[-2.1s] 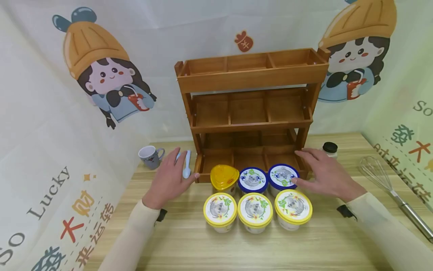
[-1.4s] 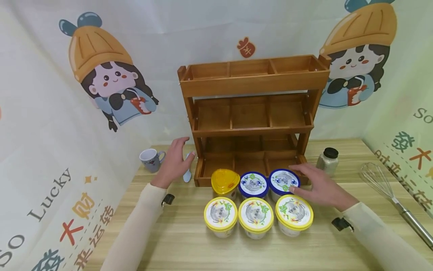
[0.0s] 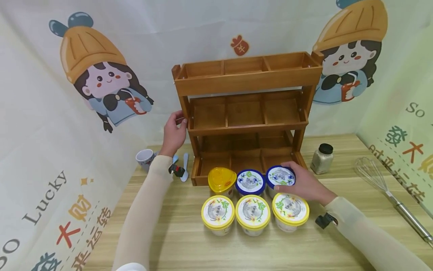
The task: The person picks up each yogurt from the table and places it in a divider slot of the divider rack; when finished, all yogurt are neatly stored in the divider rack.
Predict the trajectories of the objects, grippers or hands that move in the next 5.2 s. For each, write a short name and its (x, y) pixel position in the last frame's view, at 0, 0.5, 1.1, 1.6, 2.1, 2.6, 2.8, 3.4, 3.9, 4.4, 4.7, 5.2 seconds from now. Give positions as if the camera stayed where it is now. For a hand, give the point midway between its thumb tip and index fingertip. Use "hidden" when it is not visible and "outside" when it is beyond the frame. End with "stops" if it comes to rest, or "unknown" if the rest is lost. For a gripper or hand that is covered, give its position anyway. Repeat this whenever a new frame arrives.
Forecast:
yogurt cup with blue-rimmed lid: (281, 179) (283, 177) (288, 168) (285, 156) stops
right hand: (268, 172) (271, 171) (274, 160) (274, 148) (272, 149) (272, 151) (273, 151) (283, 153) (282, 164) (279, 181) (281, 191) (282, 201)

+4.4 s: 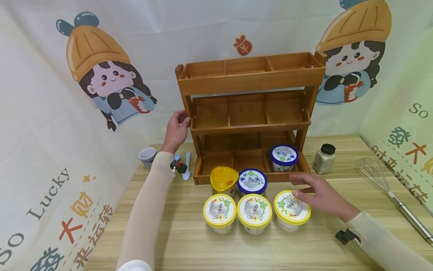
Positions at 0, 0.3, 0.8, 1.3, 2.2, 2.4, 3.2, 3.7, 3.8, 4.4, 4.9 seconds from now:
yogurt cup with yellow-rimmed lid: (292, 209) (292, 209) (292, 209) (293, 204) (289, 171) (285, 165) (264, 152) (256, 152) (255, 152) (249, 158) (248, 160)
right hand: (281, 181) (282, 191) (283, 201) (283, 195) (281, 165) (278, 160) (260, 147) (253, 148) (251, 148) (246, 154) (245, 156)

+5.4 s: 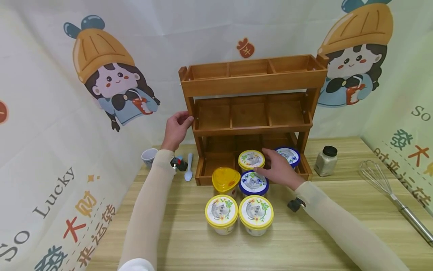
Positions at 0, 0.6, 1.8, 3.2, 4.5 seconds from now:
yogurt cup with blue-rimmed lid: (254, 184) (254, 184) (254, 184) (261, 165) (230, 150)
right hand: (251, 157) (252, 171) (250, 179) (255, 160) (227, 148)

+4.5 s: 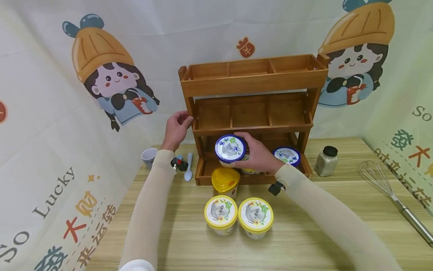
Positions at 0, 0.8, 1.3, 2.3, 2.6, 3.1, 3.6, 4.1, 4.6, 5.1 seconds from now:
yogurt cup with blue-rimmed lid: (230, 151) (218, 153) (216, 155) (217, 158) stops
right hand: (227, 148) (215, 149) (213, 153) (215, 151) (218, 150) (224, 151) (230, 158) (239, 171) (245, 186) (250, 202)

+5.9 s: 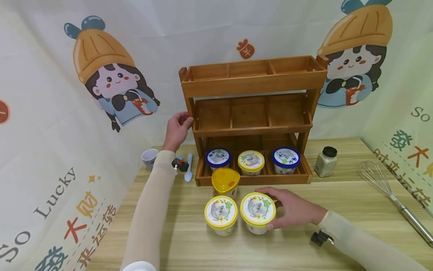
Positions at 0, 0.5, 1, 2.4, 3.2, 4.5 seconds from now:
yogurt cup with yellow-rimmed lid: (258, 212) (265, 190) (279, 161) (289, 106) (290, 110) (289, 110)
right hand: (252, 201) (259, 182) (273, 156) (282, 105) (282, 112) (281, 145)

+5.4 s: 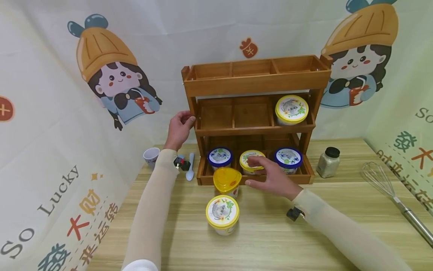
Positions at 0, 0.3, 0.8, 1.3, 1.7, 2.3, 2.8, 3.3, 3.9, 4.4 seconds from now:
yogurt cup with triangular yellow lid: (227, 181) (227, 181) (227, 181) (228, 181) (230, 179) (237, 173) (246, 157) (252, 133) (255, 113) (253, 111)
right hand: (240, 168) (232, 172) (222, 174) (222, 176) (224, 174) (231, 167) (239, 152) (246, 131) (249, 116) (247, 115)

